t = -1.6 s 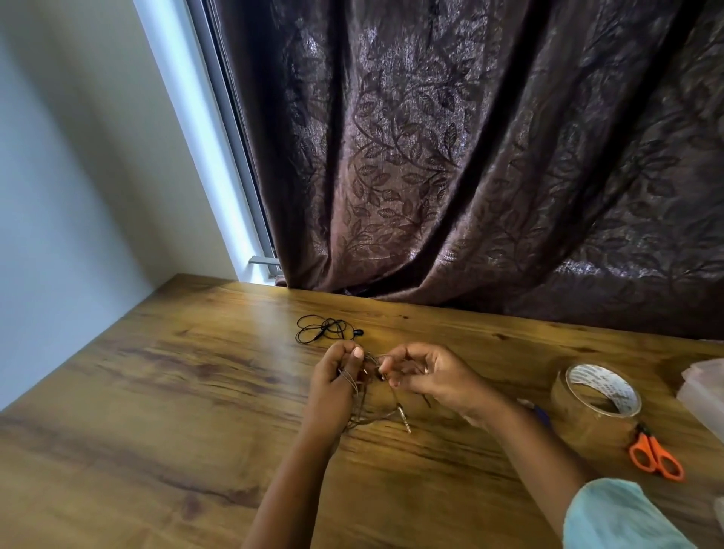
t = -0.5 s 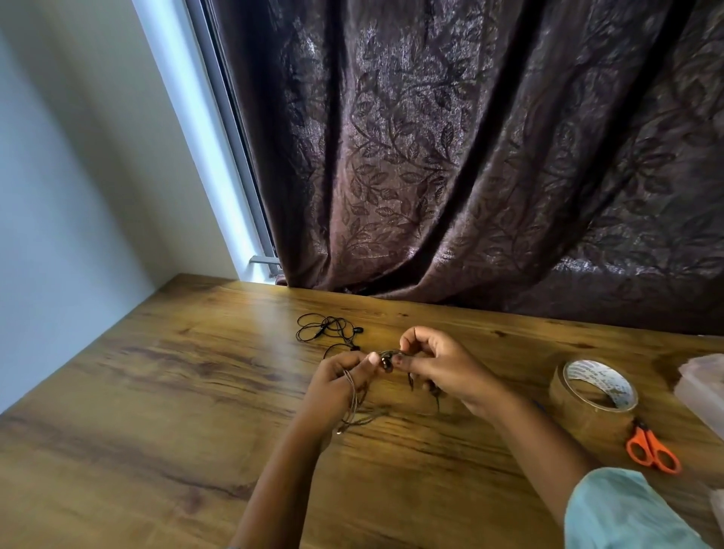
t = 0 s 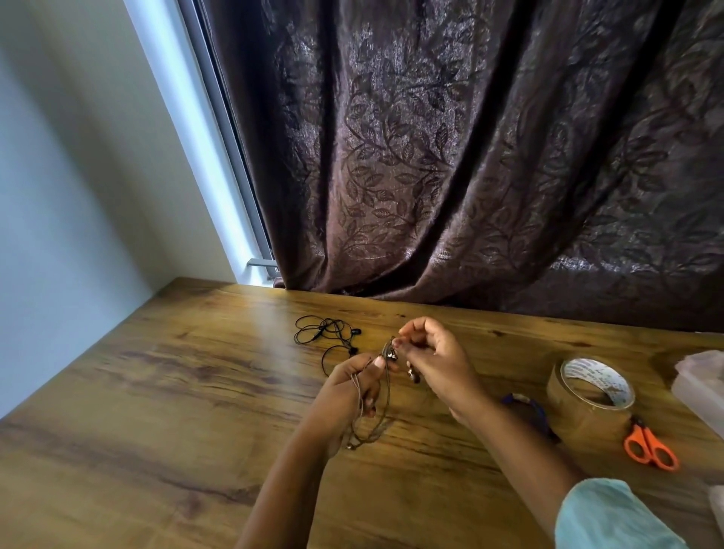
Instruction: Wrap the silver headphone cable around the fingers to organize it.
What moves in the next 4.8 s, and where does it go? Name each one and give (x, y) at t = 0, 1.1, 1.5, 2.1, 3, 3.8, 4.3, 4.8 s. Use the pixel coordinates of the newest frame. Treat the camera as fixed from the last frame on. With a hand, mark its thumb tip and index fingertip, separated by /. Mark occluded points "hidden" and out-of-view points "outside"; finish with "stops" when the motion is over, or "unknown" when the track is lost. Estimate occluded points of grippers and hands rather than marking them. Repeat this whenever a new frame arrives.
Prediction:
silver wired earphones: (376, 394) (363, 378) (360, 390) (380, 420) (383, 421) (386, 415) (387, 410) (388, 409)
left hand: (383, 362)/(398, 376) (318, 347)/(333, 343) (336, 351)/(349, 354) (383, 363)/(387, 376) (389, 383)/(389, 378) (373, 358)/(371, 357) (383, 375)/(385, 354) (388, 361)/(392, 359)
right hand: (392, 342)/(398, 333) (431, 374)/(439, 375) (411, 384)/(402, 372) (388, 374)/(376, 363) (402, 362)/(410, 350) (386, 372)/(384, 361) (402, 352)/(394, 347) (395, 355)/(384, 349)

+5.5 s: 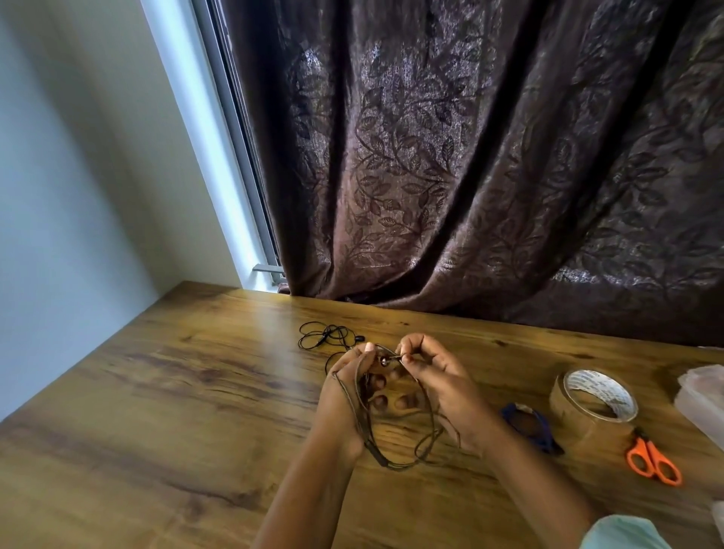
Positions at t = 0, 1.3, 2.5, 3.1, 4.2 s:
silver wired earphones: (390, 413) (375, 429) (384, 455) (405, 458) (379, 405)
left hand: (385, 351)/(391, 348) (399, 378)/(410, 378) (265, 337)/(280, 343) (383, 346)/(380, 348) (374, 348)/(371, 364)
right hand: (399, 360)/(398, 357) (401, 349)/(378, 330) (421, 367)/(414, 368) (415, 312)/(399, 317) (392, 388)/(379, 318)

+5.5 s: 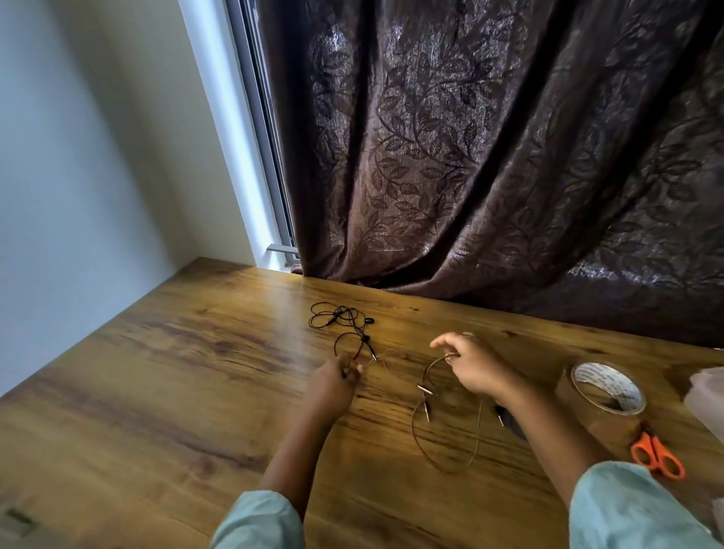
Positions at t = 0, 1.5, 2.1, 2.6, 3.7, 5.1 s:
silver wired earphones: (428, 402) (434, 386) (416, 403) (339, 419) (329, 396) (333, 376)
left hand: (360, 363)/(360, 373) (454, 357)/(467, 354) (406, 357)/(428, 359) (332, 342)/(335, 348) (330, 294)/(332, 277) (353, 333)/(373, 345)
right hand: (450, 354)/(427, 346) (412, 324)/(437, 354) (437, 306)/(491, 340) (443, 356)/(456, 359) (357, 349)/(357, 362) (356, 315)/(364, 320)

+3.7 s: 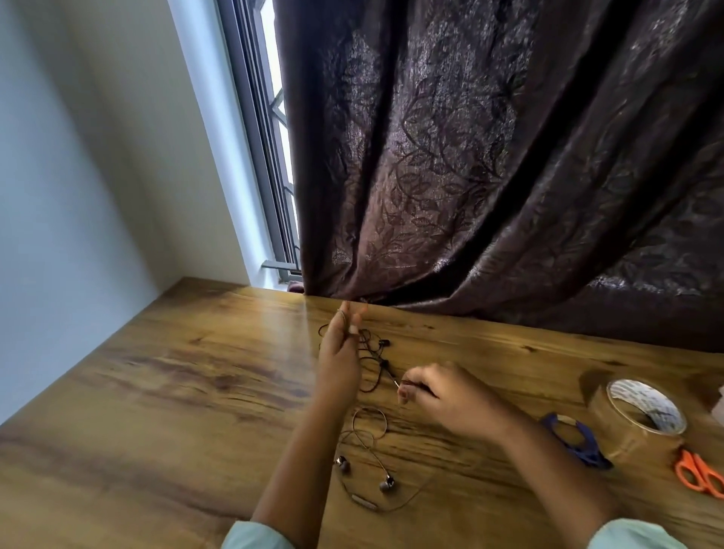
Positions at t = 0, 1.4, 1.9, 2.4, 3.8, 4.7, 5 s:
silver wired earphones: (368, 441) (378, 421) (361, 371) (379, 383) (387, 361) (386, 356) (364, 354)
left hand: (358, 324)/(357, 303) (394, 370)/(416, 381) (358, 324)/(377, 300) (373, 369)/(385, 345) (391, 367)/(403, 342) (390, 353)/(416, 332) (357, 334)/(362, 296)
right hand: (396, 386)/(395, 400) (399, 351)/(406, 355) (384, 377)/(374, 394) (399, 375)/(405, 392) (391, 404)/(398, 417) (398, 347)/(387, 358) (379, 402)/(363, 407)

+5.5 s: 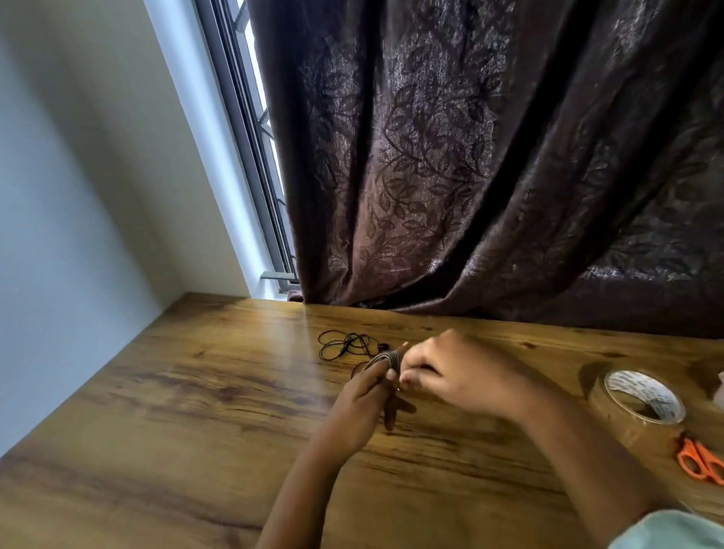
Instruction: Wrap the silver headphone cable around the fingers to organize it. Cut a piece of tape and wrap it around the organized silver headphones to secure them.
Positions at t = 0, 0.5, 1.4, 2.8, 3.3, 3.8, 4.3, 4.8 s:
silver wired earphones: (387, 362) (394, 373) (402, 379) (506, 408) (559, 407) (614, 405) (615, 401) (605, 410)
left hand: (396, 369)/(411, 366) (386, 364)/(410, 371) (379, 368)/(396, 370) (498, 370)/(504, 382) (590, 384)/(588, 342) (636, 414)/(617, 409) (653, 390)/(631, 384) (627, 377)/(612, 384)
right hand: (396, 374)/(399, 385) (396, 341)/(385, 338) (399, 344)/(387, 345) (577, 386)/(551, 369) (676, 435)/(665, 396) (667, 405)/(649, 386) (657, 406)/(645, 408) (643, 402)/(630, 398)

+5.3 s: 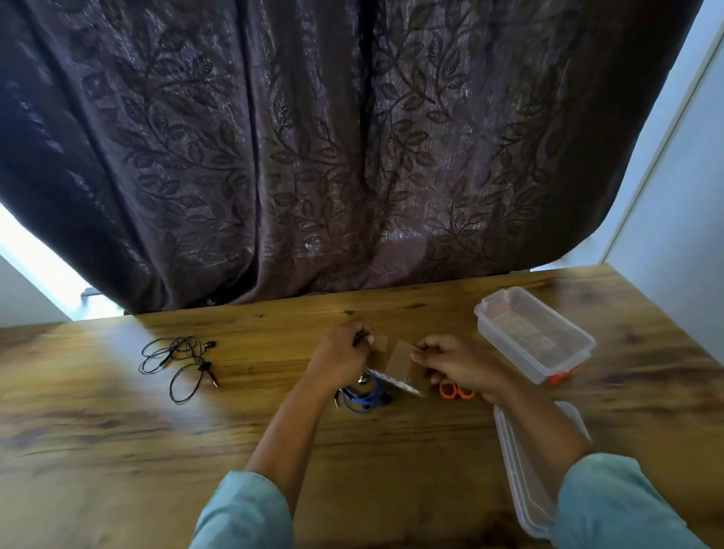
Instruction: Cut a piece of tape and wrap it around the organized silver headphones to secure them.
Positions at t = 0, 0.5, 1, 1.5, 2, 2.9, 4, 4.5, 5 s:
silver wired earphones: (360, 374) (351, 370) (351, 364) (353, 368) (358, 374) (351, 363) (354, 353) stops
orange-handled scissors: (455, 387) (455, 387) (461, 374) (467, 361) (473, 349) (422, 342) (427, 351) (400, 360) (396, 355)
left hand: (369, 336)/(377, 342) (367, 332)/(371, 340) (376, 327)/(381, 331) (380, 323)/(383, 329) (371, 322)/(377, 329) (370, 325)/(376, 329) (378, 306)/(380, 316) (374, 315)/(368, 320) (380, 318)/(368, 319)
right hand: (410, 352)/(404, 356) (429, 356)/(419, 361) (445, 377)/(442, 372) (461, 371)/(459, 349) (474, 372)/(476, 366) (418, 360)/(415, 328) (426, 367)/(431, 340) (397, 368)/(418, 350) (398, 357)/(407, 343)

